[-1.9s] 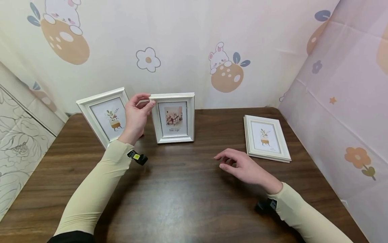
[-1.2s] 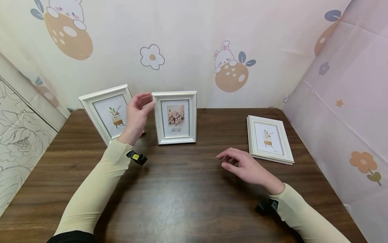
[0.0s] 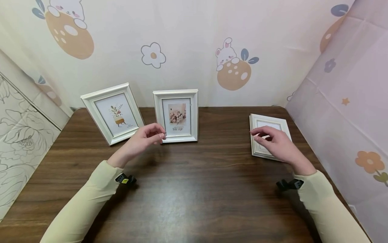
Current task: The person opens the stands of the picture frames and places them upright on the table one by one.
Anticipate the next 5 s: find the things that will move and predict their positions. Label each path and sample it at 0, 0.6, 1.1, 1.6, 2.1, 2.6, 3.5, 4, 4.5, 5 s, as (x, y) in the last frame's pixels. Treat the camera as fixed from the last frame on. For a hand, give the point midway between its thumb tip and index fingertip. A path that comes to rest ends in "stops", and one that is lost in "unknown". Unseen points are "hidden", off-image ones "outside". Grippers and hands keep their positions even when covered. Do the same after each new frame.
left hand: (170, 135) (173, 150) (170, 153) (166, 152) (162, 148) (161, 145) (161, 146) (162, 146) (160, 146) (158, 143)
right hand: (259, 135) (282, 122) (292, 118) (294, 117) (292, 120) (290, 119) (295, 118) (286, 123) (288, 118) (292, 114)

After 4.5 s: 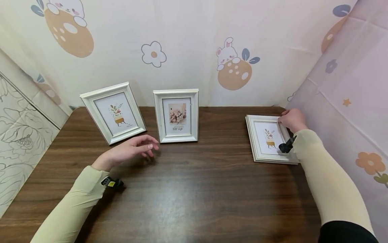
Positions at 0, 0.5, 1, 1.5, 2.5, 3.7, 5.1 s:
white picture frame with potted plant print: (270, 138) (273, 136) (276, 135) (276, 135) (261, 135) (256, 153) (248, 157)
left hand: (160, 146) (158, 143) (152, 136) (153, 137) (159, 143) (184, 142) (228, 182)
right hand: (288, 118) (293, 115) (299, 110) (300, 109) (295, 106) (286, 116) (277, 120)

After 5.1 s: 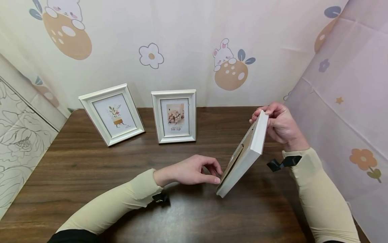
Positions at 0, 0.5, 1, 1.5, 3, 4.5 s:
white picture frame with potted plant print: (244, 155) (246, 154) (248, 156) (254, 162) (252, 139) (248, 117)
left hand: (226, 180) (228, 182) (226, 178) (222, 174) (198, 161) (167, 148)
right hand: (272, 118) (273, 118) (273, 119) (275, 123) (289, 112) (281, 97)

